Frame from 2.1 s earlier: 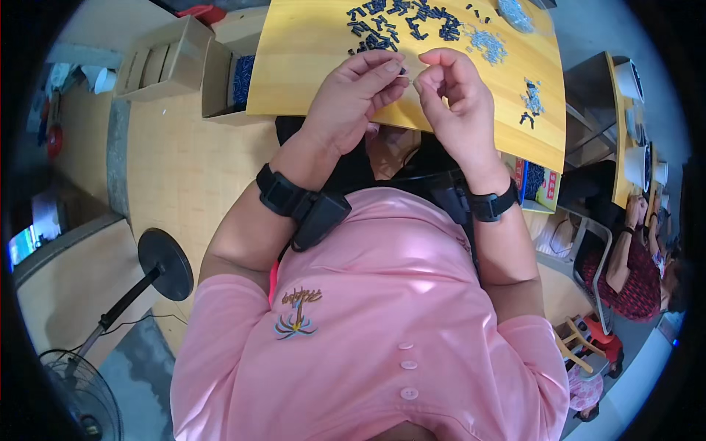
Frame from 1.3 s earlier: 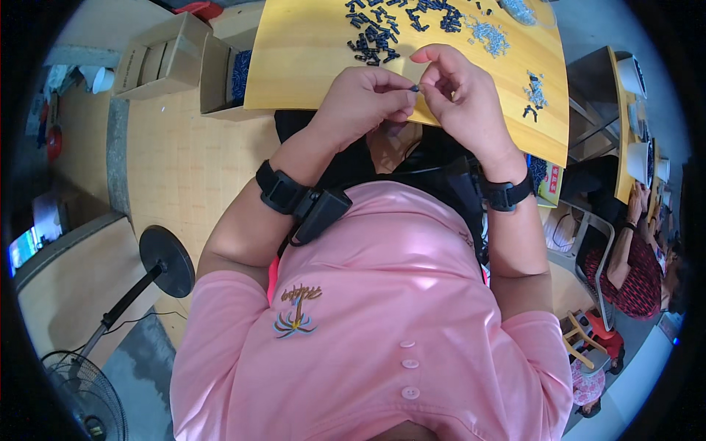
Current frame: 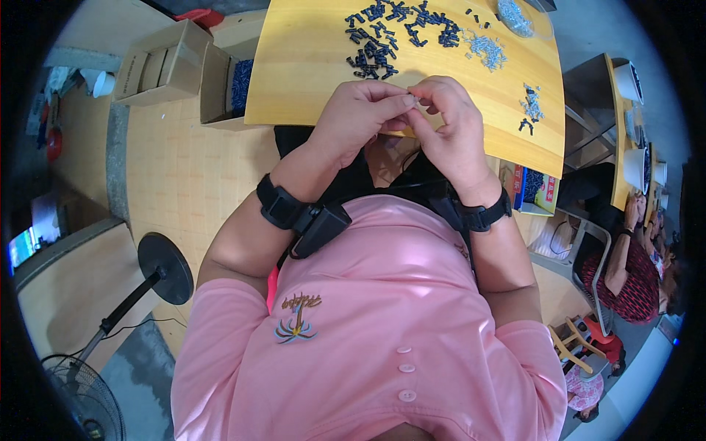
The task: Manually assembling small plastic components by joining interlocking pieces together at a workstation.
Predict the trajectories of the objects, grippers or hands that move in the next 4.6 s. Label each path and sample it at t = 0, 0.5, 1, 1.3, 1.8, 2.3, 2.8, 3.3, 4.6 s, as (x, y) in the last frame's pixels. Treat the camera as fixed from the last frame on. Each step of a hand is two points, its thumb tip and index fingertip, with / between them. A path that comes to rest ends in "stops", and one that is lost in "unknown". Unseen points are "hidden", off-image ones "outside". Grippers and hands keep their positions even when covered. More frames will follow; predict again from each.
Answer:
small black plastic piece: hidden (397, 85) (396, 88) (395, 87) (398, 89) (418, 97) (422, 96) (425, 102) (422, 96)
tiny silver metal clip: hidden hidden hidden hidden (446, 72) (425, 91) (426, 93) (427, 98) hidden
left hand: (409, 98)/(414, 99) (395, 83)/(398, 88) (392, 89)/(398, 90) (389, 89)/(394, 91) (392, 91)/(397, 91) (412, 99)/(416, 99) (416, 104)/(418, 99) (415, 107)/(424, 110) (417, 104)/(425, 104)
right hand: (414, 111)/(418, 96) (441, 66)/(439, 51) (439, 60)/(438, 56) (441, 71)/(440, 64) (446, 76)/(444, 70) (432, 90)/(429, 81) (430, 96)/(427, 83) (434, 104)/(430, 90) (430, 102)/(426, 85)

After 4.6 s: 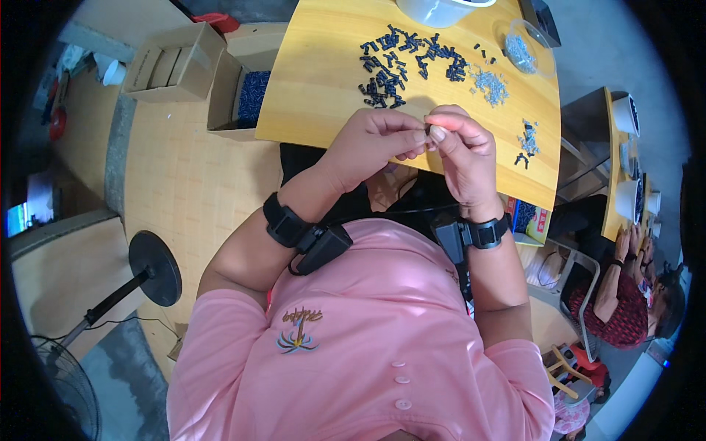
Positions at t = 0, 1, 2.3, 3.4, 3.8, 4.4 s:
small black plastic piece: (427, 129) (432, 138) (405, 163) (405, 166) (404, 167) hidden
left hand: (421, 136)/(428, 136) (421, 134)/(437, 145) (406, 160)/(410, 173) (405, 164)/(412, 172) (398, 168)/(399, 171) (218, 77)/(226, 81)
right hand: (434, 135)/(431, 119) (421, 154)/(436, 129) (409, 173)/(422, 163) (412, 178)/(420, 175) (409, 180)/(424, 177) (418, 158)/(423, 160)

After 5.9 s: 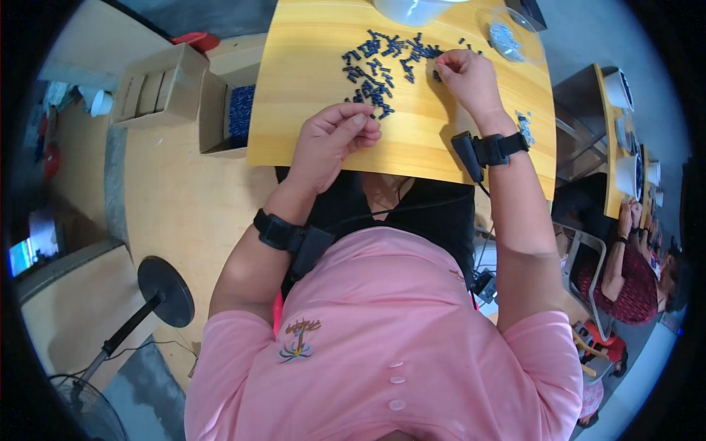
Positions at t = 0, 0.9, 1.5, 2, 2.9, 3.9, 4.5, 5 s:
small black plastic piece: hidden hidden (404, 130) (410, 132) (418, 132) (403, 136) (414, 139) (416, 138)
left hand: (359, 116)/(369, 109) (356, 117)/(366, 109) (393, 129)/(395, 117) (404, 139)/(406, 121) (413, 139)/(415, 122) (399, 141)/(397, 115) (404, 131)/(410, 127) (410, 132)/(413, 134)
right hand: (439, 64)/(440, 63) (402, 75)/(405, 71) (417, 135)/(419, 123) (418, 139)/(415, 129) (429, 135)/(428, 118) (415, 144)/(415, 136) (413, 145)/(420, 136) (417, 146)/(420, 129)

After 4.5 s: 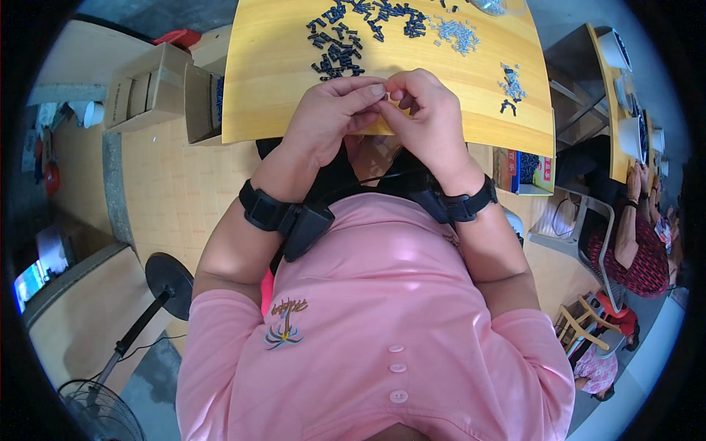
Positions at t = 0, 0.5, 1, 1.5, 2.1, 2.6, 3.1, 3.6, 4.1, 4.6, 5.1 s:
small black plastic piece: (388, 96) (390, 94) (368, 81) (368, 86) (384, 86) (389, 89) (387, 89) (383, 87) (356, 80) (346, 77) (364, 81)
left hand: (377, 88)/(384, 85) (382, 89)/(387, 91) (365, 82)/(369, 84) (365, 88)/(369, 88) (380, 94)/(383, 90) (387, 99)/(386, 93) (384, 100)/(384, 94) (380, 97)/(381, 92) (354, 86)/(358, 83) (343, 82)/(347, 81) (361, 88)/(364, 84)
right hand: (387, 102)/(393, 91) (392, 102)/(392, 84) (453, 45)/(456, 45) (441, 53)/(444, 51) (419, 75)/(414, 66) (403, 83)/(397, 77) (396, 92)/(393, 87) (398, 108)/(390, 87) (402, 54)/(402, 50) (386, 40)/(389, 38) (397, 58)/(397, 51)

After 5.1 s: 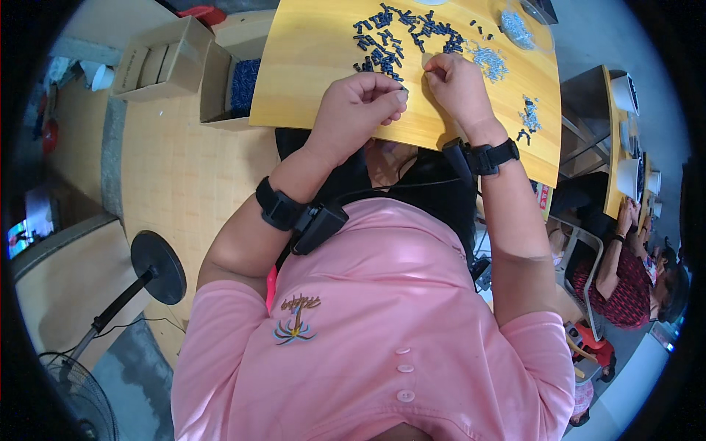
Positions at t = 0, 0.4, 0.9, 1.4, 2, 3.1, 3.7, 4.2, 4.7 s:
small black plastic piece: (404, 89) (413, 94) (425, 99) (424, 100) (422, 96) (428, 98) (430, 123) (400, 140) hidden
left hand: (401, 96)/(402, 93) (410, 103)/(410, 97) (422, 110)/(419, 103) (420, 109)/(416, 102) (420, 104)/(415, 101) (424, 102)/(427, 106) (427, 126)/(430, 127) (398, 143)/(405, 143) (398, 148)/(404, 150)
right hand: (431, 73)/(432, 67) (442, 84)/(440, 76) (437, 93)/(438, 89) (431, 93)/(438, 94) (432, 88)/(436, 91) (425, 118)/(434, 95) (428, 136)/(436, 120) (403, 158)/(409, 138) (407, 158)/(418, 153)

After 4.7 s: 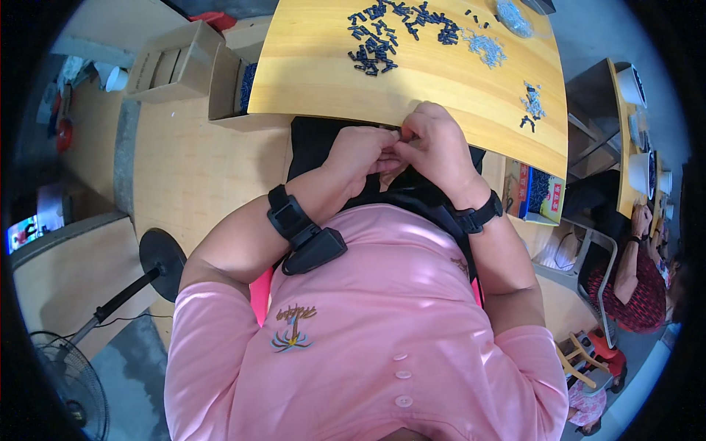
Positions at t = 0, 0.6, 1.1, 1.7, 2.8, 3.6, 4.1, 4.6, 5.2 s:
left hand: (396, 135)/(404, 138) (400, 136)/(408, 137) (284, 75)/(296, 80) (259, 31)/(263, 25) unknown
right hand: (405, 144)/(416, 138) (407, 140)/(419, 139) (418, 135)/(426, 131) (496, 436)/outside (468, 374)/(486, 412) (495, 406)/(514, 411) (443, 106)/(430, 84) (388, 17)/(389, 15) (400, 26)/(399, 22)

